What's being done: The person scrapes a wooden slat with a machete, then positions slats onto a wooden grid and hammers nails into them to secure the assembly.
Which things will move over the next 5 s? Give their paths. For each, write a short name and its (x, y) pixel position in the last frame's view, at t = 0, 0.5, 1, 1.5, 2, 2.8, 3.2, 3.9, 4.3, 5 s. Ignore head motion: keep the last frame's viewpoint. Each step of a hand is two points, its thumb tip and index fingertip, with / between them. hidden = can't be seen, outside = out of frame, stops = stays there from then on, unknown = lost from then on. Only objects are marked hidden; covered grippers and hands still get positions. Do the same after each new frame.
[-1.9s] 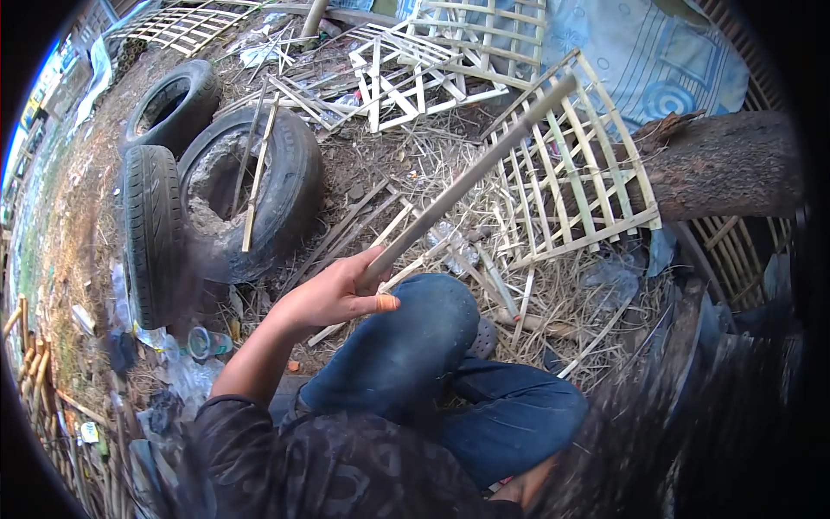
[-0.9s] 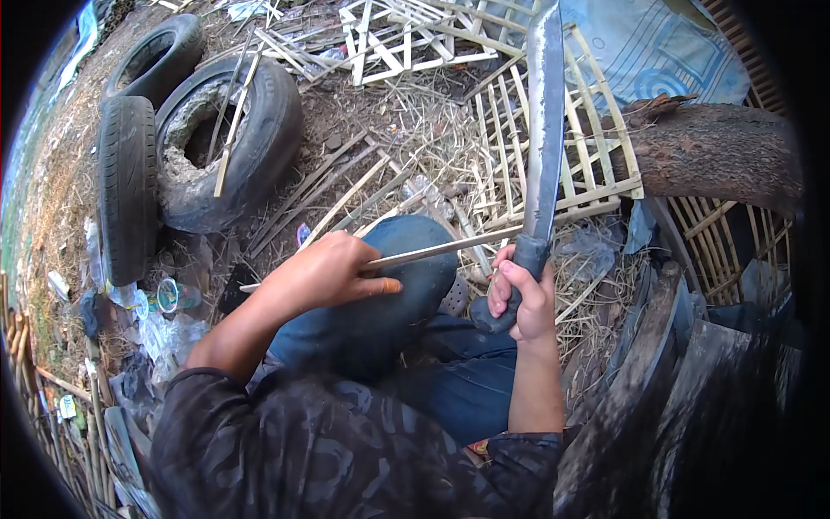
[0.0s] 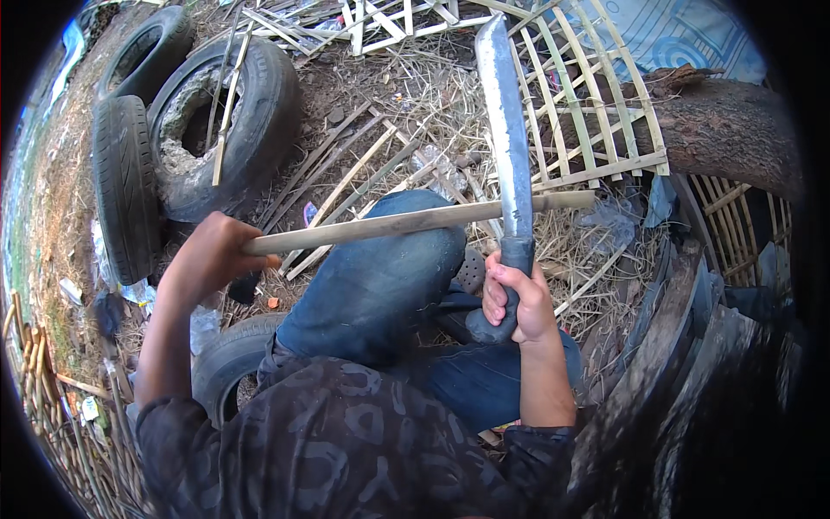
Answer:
pale bamboo slat: (409, 222) (463, 229) (491, 243) (488, 243) (492, 251) (499, 245) (495, 244) (488, 241) (487, 239) (507, 242)
machete with dark handle: (515, 182) (569, 210) (573, 226) (523, 225) (582, 242) (571, 256) (544, 253) (513, 256) (495, 257) (525, 267)
left hand: (275, 266)/(255, 254) (322, 304)/(298, 261) (362, 290)/(332, 260) (365, 290)/(331, 259) (362, 298)/(333, 253) (367, 302)/(339, 250) (367, 300)/(340, 249) (376, 296)/(345, 248) (384, 294)/(350, 252) (418, 294)/(382, 250)
right hand: (498, 266)/(493, 271) (589, 267)/(539, 274) (591, 292)/(536, 293) (548, 302)/(490, 312) (577, 320)/(530, 316) (579, 327)/(526, 325) (560, 328)/(503, 331) (536, 333)/(478, 341) (525, 326)/(472, 341) (540, 327)/(491, 339)

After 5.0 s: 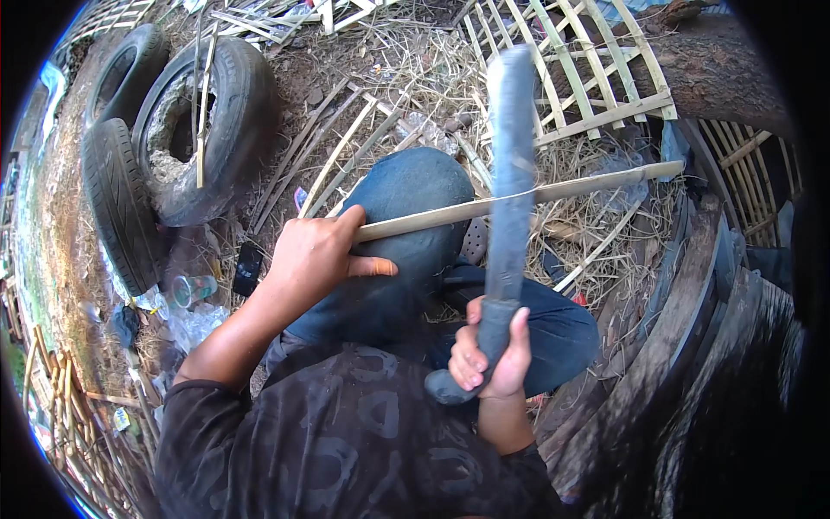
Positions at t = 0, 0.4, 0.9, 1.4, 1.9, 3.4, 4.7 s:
pale bamboo slat: (486, 206) (503, 203) (473, 210) (418, 234) (394, 244) (378, 199) (404, 168)
machete with dark handle: (510, 234) (498, 235) (454, 243) (448, 250) (432, 254) hidden (538, 194)
partly assembled bamboo slat frame: (353, 151) (353, 151) (353, 151) (353, 151) (353, 151) (353, 151) (368, 139)
left hand: (390, 274)/(348, 231) (389, 271)/(342, 233) (385, 271)/(340, 232) (382, 280)/(339, 230) (382, 293)/(345, 232) (345, 273)/(334, 270) (407, 228)/(387, 209)
right hand: (533, 303)/(476, 318) (519, 306)/(462, 324) (493, 318)/(436, 336) (500, 309)/(445, 329) (488, 318)/(431, 332) (585, 339)/(593, 339) (469, 201)/(476, 202)

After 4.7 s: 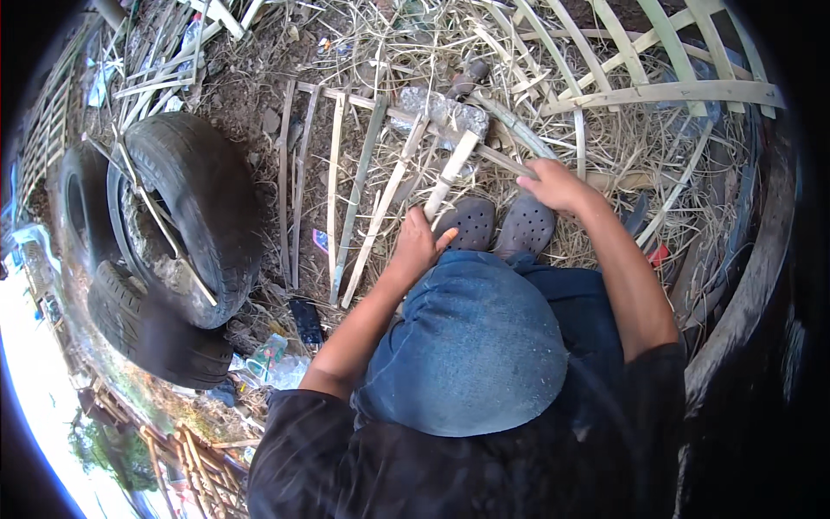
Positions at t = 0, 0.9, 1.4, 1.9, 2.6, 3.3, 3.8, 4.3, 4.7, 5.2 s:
pale bamboo slat: (428, 211) (425, 219) (424, 224) (419, 226) (393, 220) (393, 220) (393, 220) (385, 207) (375, 199) (372, 196)
partly assembled bamboo slat frame: (359, 182) (356, 186) (357, 185) (351, 193) (350, 180) (325, 179) (323, 174) (320, 183) (308, 181) (307, 182)
left hand: (455, 233)/(423, 215) (447, 230)/(417, 217) (448, 230)/(416, 217) (448, 227)/(416, 215) (342, 170)/(322, 167) (304, 155)/(303, 165) (365, 192)/(333, 177) (415, 218)/(386, 212) (406, 212)/(378, 214) (401, 206)/(372, 207)
right hand: (520, 181)/(528, 174) (545, 203)/(543, 172) (539, 204)/(539, 174) (526, 185)/(533, 158) (459, 149)/(478, 140) (425, 134)/(446, 130) (427, 135)/(448, 120) (424, 135)/(431, 123) (407, 128)/(411, 116) (400, 124)/(406, 113)

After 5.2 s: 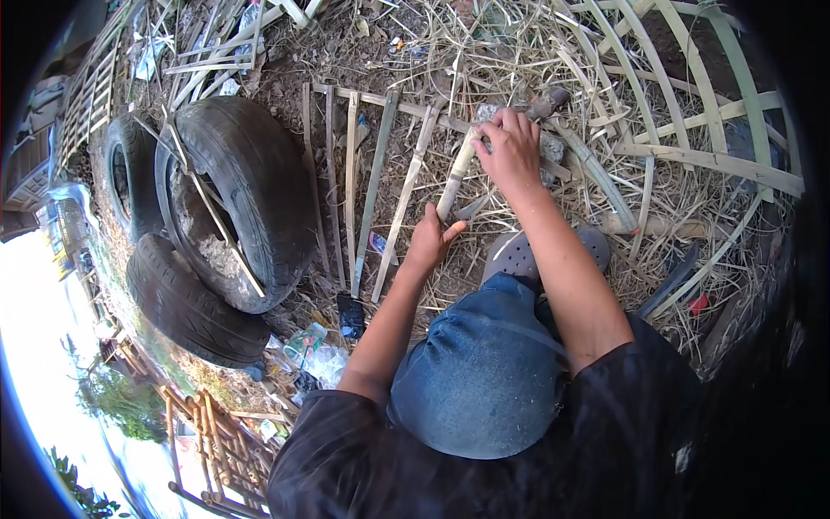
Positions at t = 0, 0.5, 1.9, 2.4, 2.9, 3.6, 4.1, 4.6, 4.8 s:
pale bamboo slat: (441, 214) (443, 216) (436, 231) stops
left hand: (464, 222)/(434, 217) (470, 220)/(440, 214) (381, 283)/(369, 270) (375, 287)/(356, 269) (370, 269)/(360, 256) (367, 248)/(366, 244) (369, 248)/(365, 246) (340, 275)/(348, 275) (305, 307)/(314, 306)
right hand: (477, 141)/(484, 130) (482, 148)/(488, 128) (728, 368)/(752, 357) (727, 369)/(749, 353) (726, 372)/(744, 357) (723, 377)/(733, 367) (723, 378)/(732, 368) (710, 392)/(723, 384) (643, 417)/(659, 407)

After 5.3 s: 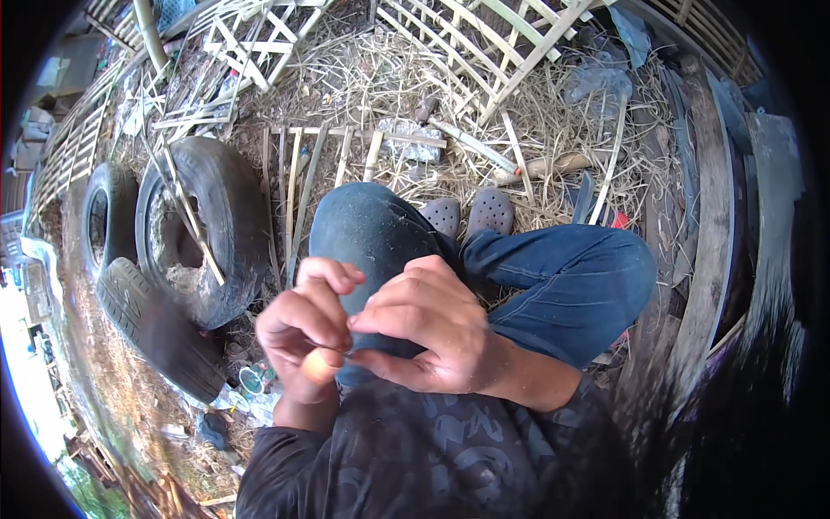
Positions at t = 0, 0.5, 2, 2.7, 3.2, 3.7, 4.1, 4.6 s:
hammer with pale handle: (469, 141) (469, 141) (469, 147) (474, 133) (469, 129) (479, 142) (477, 171) (475, 171)
small nail: (348, 353) (435, 334) hidden hidden hidden hidden hidden hidden
left hand: (335, 363)/(327, 337) (443, 349)/(427, 322) (387, 147)/(382, 144) stops
right hand: (361, 356)/(366, 325) (442, 343)/(454, 332) (479, 155)/(484, 143) (479, 147)/(486, 141) (473, 145)/(479, 142) (475, 163)/(480, 162) (471, 187)/(478, 193) (472, 187)/(478, 194)

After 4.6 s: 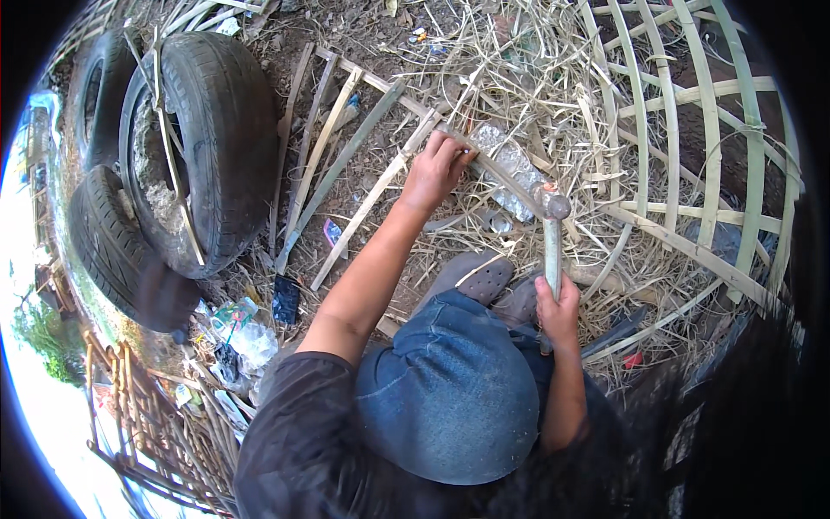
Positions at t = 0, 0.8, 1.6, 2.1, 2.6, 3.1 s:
hammer with pale handle: (552, 248) (551, 238) (542, 223) (544, 226) (538, 213) (531, 204)
right hand: (538, 279)/(539, 286) (539, 273)/(540, 280) (531, 256)/(533, 267) (535, 257)/(538, 273) (533, 244)/(537, 261) (528, 233)/(531, 251)

